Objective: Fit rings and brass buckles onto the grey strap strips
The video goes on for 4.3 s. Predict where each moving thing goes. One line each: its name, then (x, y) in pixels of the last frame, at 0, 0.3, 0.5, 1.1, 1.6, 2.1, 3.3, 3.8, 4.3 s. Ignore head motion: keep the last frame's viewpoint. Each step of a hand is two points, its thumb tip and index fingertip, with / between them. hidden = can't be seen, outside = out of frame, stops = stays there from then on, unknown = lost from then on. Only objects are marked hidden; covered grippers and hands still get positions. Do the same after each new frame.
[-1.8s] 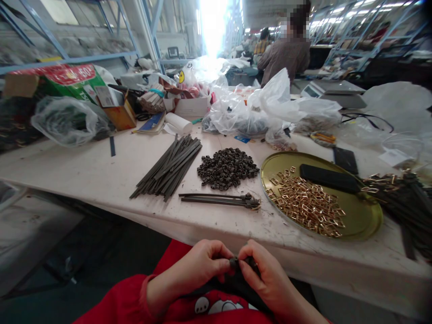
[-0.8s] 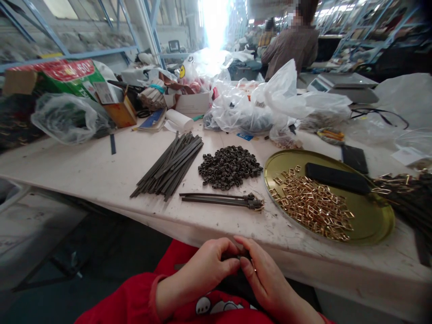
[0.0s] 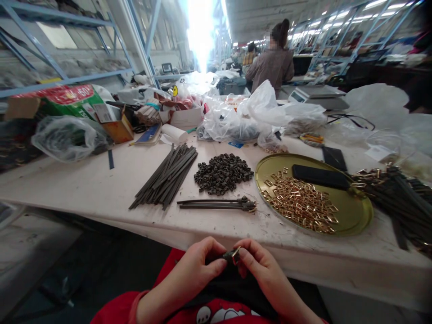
grey strap with ring and brass buckle: (229, 257) (234, 256) (234, 256) (213, 213) (213, 206) stops
small dark keeper ring: hidden hidden hidden hidden hidden hidden (240, 184) (241, 208) (233, 218)
left hand: (224, 264)/(226, 261) (230, 261)/(229, 262) (226, 257)/(226, 265) (221, 215)/(224, 212) (184, 165)/(182, 167) unknown
right hand: (239, 249)/(236, 254) (243, 246)/(239, 252) (234, 261)/(231, 250) (240, 215)/(238, 205) (239, 210)/(236, 196) (255, 198)/(249, 191) (241, 186)/(238, 185) (239, 209)/(240, 206) (233, 219)/(235, 215)

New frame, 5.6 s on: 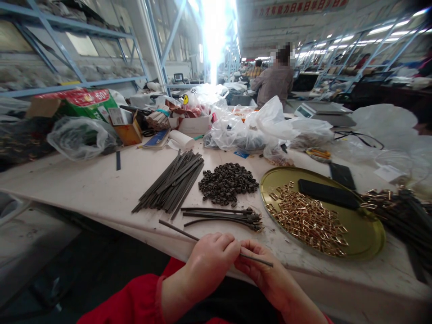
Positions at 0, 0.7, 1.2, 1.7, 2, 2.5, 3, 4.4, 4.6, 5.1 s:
grey strap strip: (216, 246) (222, 247) (221, 252) (230, 257) (234, 246) (232, 227) (238, 246) (221, 224) (218, 225) (223, 247)
small dark keeper ring: hidden (246, 235) (243, 242) (237, 256) (235, 245) hidden hidden hidden hidden hidden
brass buckle: hidden hidden hidden hidden hidden hidden hidden (235, 232) (241, 226) (241, 245)
left hand: (236, 254)/(237, 252) (228, 245)/(230, 259) (226, 251)/(228, 265) (232, 260)/(230, 274) (234, 252)/(234, 264) (236, 223)/(233, 240) (245, 245)/(241, 260) (234, 226)/(231, 232) (230, 214)/(229, 228) (236, 247)/(238, 252)
right hand: (238, 251)/(239, 250) (248, 238)/(251, 239) (243, 244)/(242, 237) (241, 258)/(239, 251) (241, 245)/(240, 242) (273, 203)/(269, 201) (265, 204)/(269, 205) (235, 228)/(233, 225) (242, 225)/(241, 220) (243, 245)/(242, 239)

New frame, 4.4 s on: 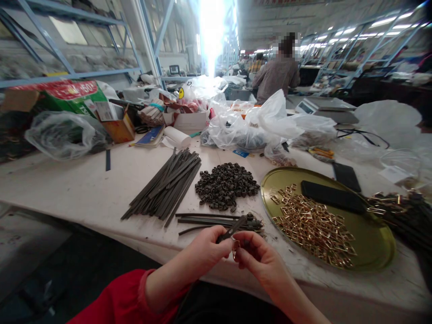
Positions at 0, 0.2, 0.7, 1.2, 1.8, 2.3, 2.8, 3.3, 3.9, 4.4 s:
grey strap strip: (219, 239) (216, 244) (222, 273) (218, 270) (219, 272) (221, 279) (222, 279) (222, 277) (221, 275) (223, 273)
brass buckle: (236, 251) (243, 244) (244, 272) (241, 268) (233, 272) (235, 273) (236, 279) (236, 279) (235, 276) (236, 274)
left hand: (235, 242)/(232, 250) (230, 231)/(230, 248) (237, 273)/(240, 278) (227, 270)/(227, 277) (231, 272)/(229, 278) (232, 279)/(234, 287) (236, 280)/(235, 288) (237, 282)/(234, 279) (238, 279)/(233, 278) (236, 273)/(229, 275)
right hand: (236, 248)/(234, 240) (245, 245)/(243, 235) (248, 274)/(245, 262) (243, 278)/(243, 262) (235, 275)/(232, 261) (238, 278)/(236, 264) (237, 277)/(241, 278) (239, 275)/(240, 273) (237, 276)/(239, 278) (244, 290)/(236, 279)

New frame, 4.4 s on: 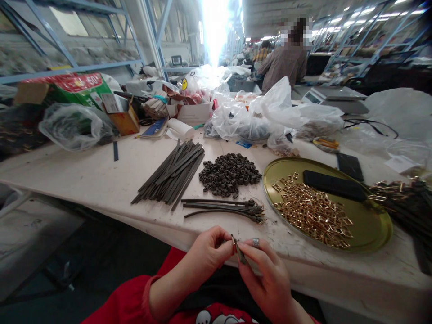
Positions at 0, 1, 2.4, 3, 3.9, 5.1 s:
grey strap strip: (224, 244) (225, 250) (229, 252) (233, 247) (227, 237) (231, 259)
brass buckle: (236, 245) (235, 249) (234, 245) (238, 245) (236, 235) (240, 251)
left hand: (236, 243)/(229, 246) (235, 250)/(229, 253) (233, 241)/(236, 244) (232, 252)/(234, 232) (228, 240)/(229, 214) (235, 266)/(238, 234)
right hand: (243, 257)/(236, 247) (240, 257)/(242, 259) (241, 258)/(234, 242) (246, 247)/(242, 235) (241, 237)/(240, 224) (250, 257)/(244, 249)

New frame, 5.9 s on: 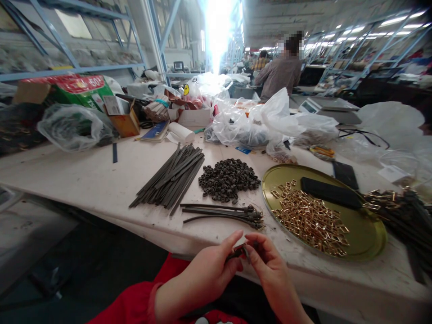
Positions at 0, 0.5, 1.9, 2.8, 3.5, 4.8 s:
grey strap strip: (233, 255) (235, 259) (231, 222) (231, 233) (227, 233) (232, 256)
small dark keeper ring: hidden hidden hidden hidden (229, 232) (235, 259)
brass buckle: (243, 249) (245, 260) (236, 218) hidden hidden (248, 249)
left hand: (236, 263)/(242, 233) (234, 265)/(248, 252) (231, 224)/(225, 227) (229, 238)/(225, 241) (226, 236)/(228, 236) (231, 253)/(234, 244)
right hand: (247, 247)/(246, 240) (245, 252)/(246, 242) (238, 216)/(234, 220) (235, 231)/(238, 235) (228, 231)/(230, 232) (236, 252)/(233, 243)

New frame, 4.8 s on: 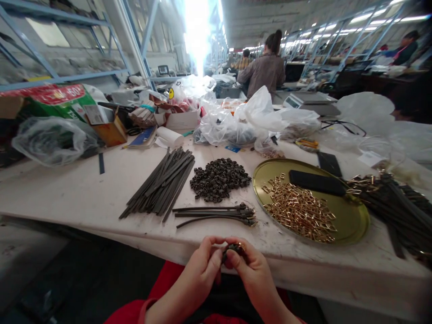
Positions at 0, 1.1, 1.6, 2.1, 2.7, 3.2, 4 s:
grey strap strip: (225, 257) (225, 262) (225, 274) (229, 284) (229, 247) (216, 209) (214, 215)
small dark keeper ring: (227, 259) (225, 264) (223, 274) (231, 285) hidden hidden hidden
brass buckle: (240, 248) (236, 261) (243, 264) (244, 282) (238, 252) hidden hidden
left hand: (223, 254)/(226, 244) (221, 273)/(219, 266) (223, 278)/(224, 268) (230, 292)/(232, 287) (231, 250)/(231, 246) (207, 202)/(208, 201) (177, 212)/(186, 204)
right hand: (227, 253)/(225, 244) (226, 267)/(225, 266) (234, 263)/(235, 268) (233, 283)/(232, 286) (241, 245)/(231, 240) (237, 226)/(243, 203) (260, 205)/(256, 196)

